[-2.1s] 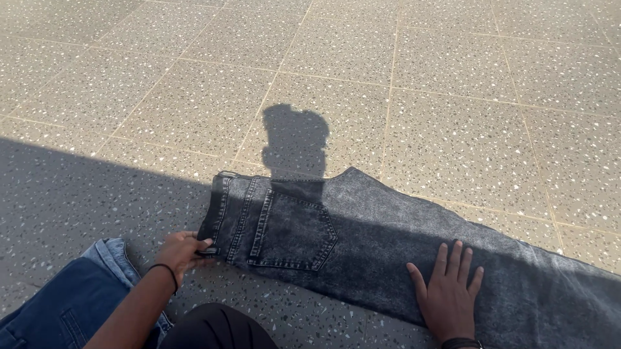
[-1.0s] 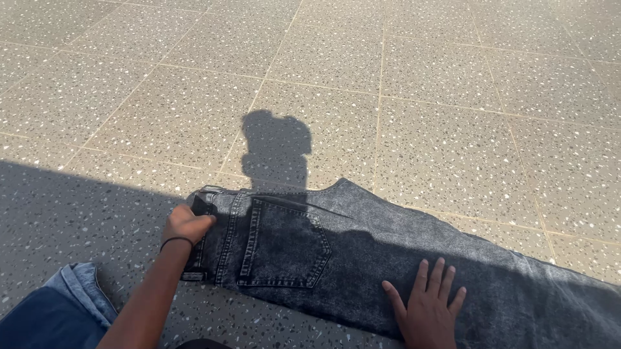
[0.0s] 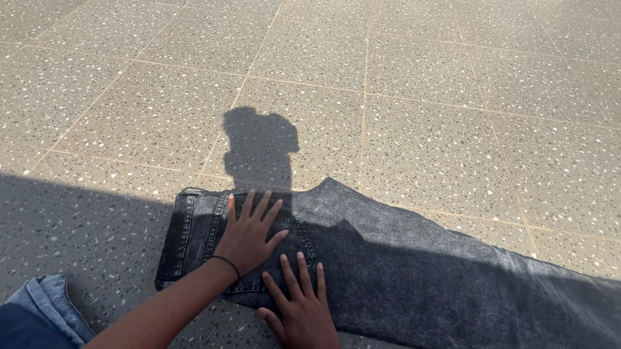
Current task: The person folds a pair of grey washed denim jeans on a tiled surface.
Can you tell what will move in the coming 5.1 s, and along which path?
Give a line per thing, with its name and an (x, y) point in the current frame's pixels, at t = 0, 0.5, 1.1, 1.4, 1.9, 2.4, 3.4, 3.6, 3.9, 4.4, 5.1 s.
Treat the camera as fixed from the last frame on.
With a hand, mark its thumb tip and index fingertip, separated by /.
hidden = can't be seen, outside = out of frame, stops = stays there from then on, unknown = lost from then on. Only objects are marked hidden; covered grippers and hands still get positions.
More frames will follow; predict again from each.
left hand: (283, 226)/(278, 201) (277, 234)/(263, 197) (297, 235)/(292, 201) (402, 235)/(377, 198) (396, 228)/(367, 196) (445, 269)/(425, 232) (276, 223)/(249, 204) (272, 220)/(242, 202) (344, 240)/(329, 210) (294, 234)/(300, 205) (244, 268)/(210, 198)
right hand: (259, 308)/(265, 272) (273, 236)/(294, 209) (423, 268)/(446, 242) (423, 271)/(451, 244) (524, 323)/(529, 275) (547, 311)/(580, 268) (615, 299)/outside (607, 298)/outside (473, 277)/(500, 259) (323, 278)/(344, 244) (323, 277)/(343, 243)

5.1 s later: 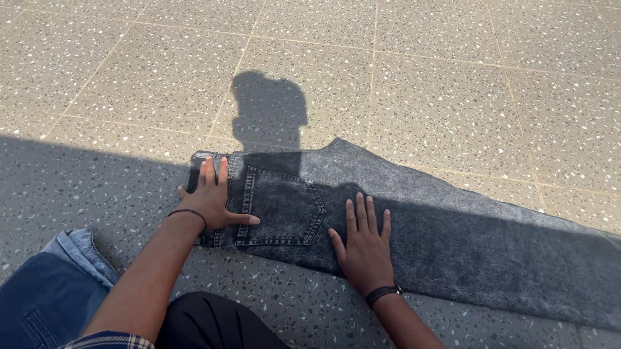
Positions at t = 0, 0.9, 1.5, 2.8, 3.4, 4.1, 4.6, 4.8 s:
left hand: (255, 223)/(221, 157) (257, 222)/(223, 155) (212, 188)/(192, 184) (202, 209)/(195, 203) (212, 200)/(186, 183) (273, 252)/(263, 174) (366, 221)/(352, 184) (428, 240)/(414, 201)
right hand: (331, 230)/(351, 199) (375, 229)/(405, 202) (432, 237)/(469, 222) (432, 235)/(468, 219) (427, 235)/(467, 217) (348, 232)/(374, 198) (444, 235)/(477, 211) (444, 234)/(479, 211)

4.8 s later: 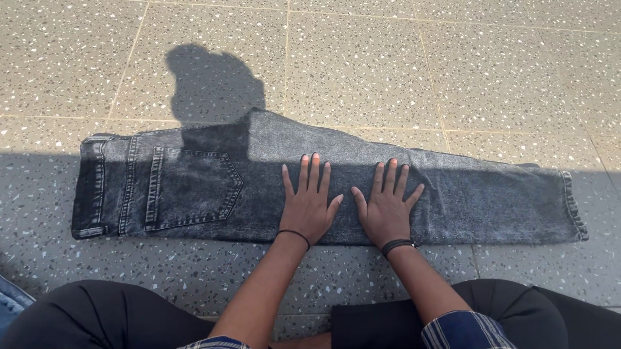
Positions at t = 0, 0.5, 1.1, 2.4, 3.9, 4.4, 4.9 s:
grey washed denim jeans: (320, 186) (320, 186) (320, 186) (320, 186) (275, 187) (267, 192) (269, 192)
left hand: (339, 196)/(324, 162) (280, 178)/(256, 150) (294, 186)/(289, 155) (287, 188)/(288, 158) (310, 167)/(296, 174) (317, 182)/(295, 165) (303, 177)/(288, 179)
right hand: (357, 189)/(386, 164) (316, 191)/(344, 160) (346, 183)/(356, 149) (441, 189)/(460, 152) (370, 207)/(391, 180) (346, 208)/(395, 174) (345, 200)/(396, 165)

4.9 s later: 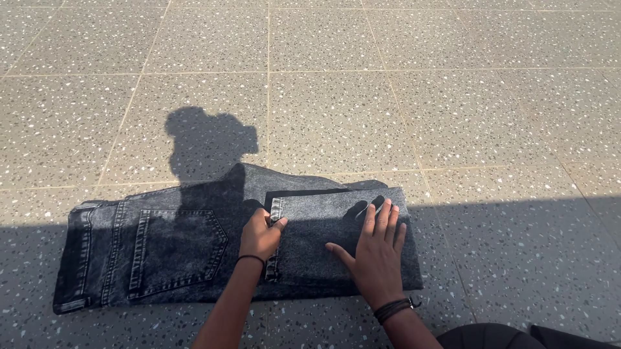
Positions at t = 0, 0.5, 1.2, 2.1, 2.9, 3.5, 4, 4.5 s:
left hand: (285, 222)/(270, 225) (296, 228)/(275, 234) (294, 218)/(293, 218) (307, 223)/(304, 227) (302, 225)/(301, 226) (302, 225)/(300, 227) (302, 227)/(300, 222) (347, 260)/(328, 218)
right hand: (328, 246)/(375, 207) (331, 250)/(378, 218) (334, 262)/(320, 218) (384, 273)/(376, 231) (397, 269)/(408, 237) (386, 274)/(394, 245) (374, 305)/(392, 270) (344, 230)/(377, 201)

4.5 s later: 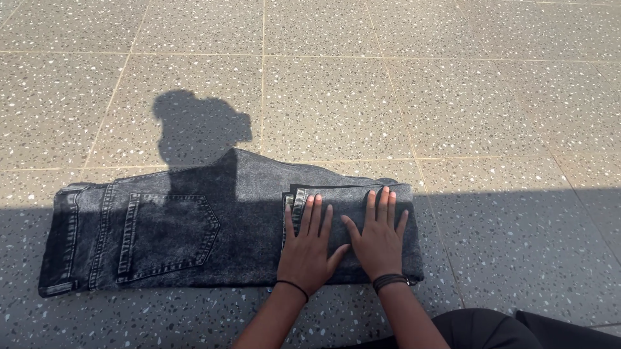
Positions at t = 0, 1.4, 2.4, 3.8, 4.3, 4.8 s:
grey washed denim jeans: (243, 225) (324, 226) (244, 223) (245, 225) (250, 213) (271, 218)
left hand: (346, 248)/(329, 205) (205, 232)/(195, 230) (171, 201)/(157, 201) (185, 174)/(138, 169) (196, 231)/(179, 258) (214, 243)/(189, 235)
right hand: (344, 218)/(377, 190) (464, 218)/(496, 204) (245, 247)/(279, 204) (288, 238)/(305, 203) (343, 202)/(346, 193) (280, 276)/(295, 272)

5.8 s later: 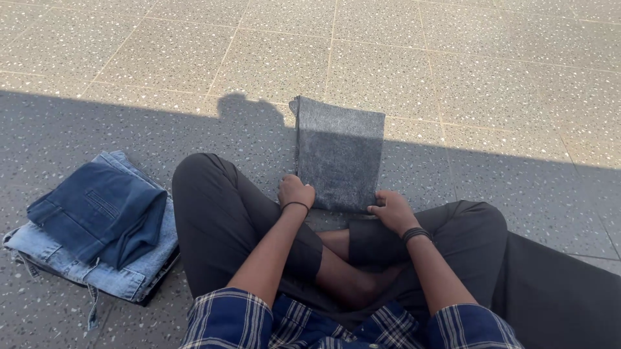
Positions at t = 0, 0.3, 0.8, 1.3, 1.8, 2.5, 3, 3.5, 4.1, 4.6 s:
grey washed denim jeans: (338, 157) (341, 167) (344, 165) (346, 163) (345, 161) (346, 156) (346, 160) (348, 163) (361, 153) (336, 157)
left hand: (310, 187)/(294, 184) (313, 198)/(299, 201) (310, 190)/(297, 190) (320, 188)/(296, 183) (322, 172)/(310, 189) (324, 172)/(320, 189) (322, 171)/(312, 188) (319, 162)/(308, 181) (280, 96)/(271, 108) (296, 144)/(270, 127)
right hand: (370, 208)/(376, 198) (374, 209)/(383, 213) (384, 200)/(389, 205) (380, 192)/(388, 204) (379, 176)/(377, 193) (312, 208)/(331, 165) (324, 216)/(328, 172) (333, 211)/(325, 183) (405, 175)/(411, 150) (392, 173)/(405, 186)

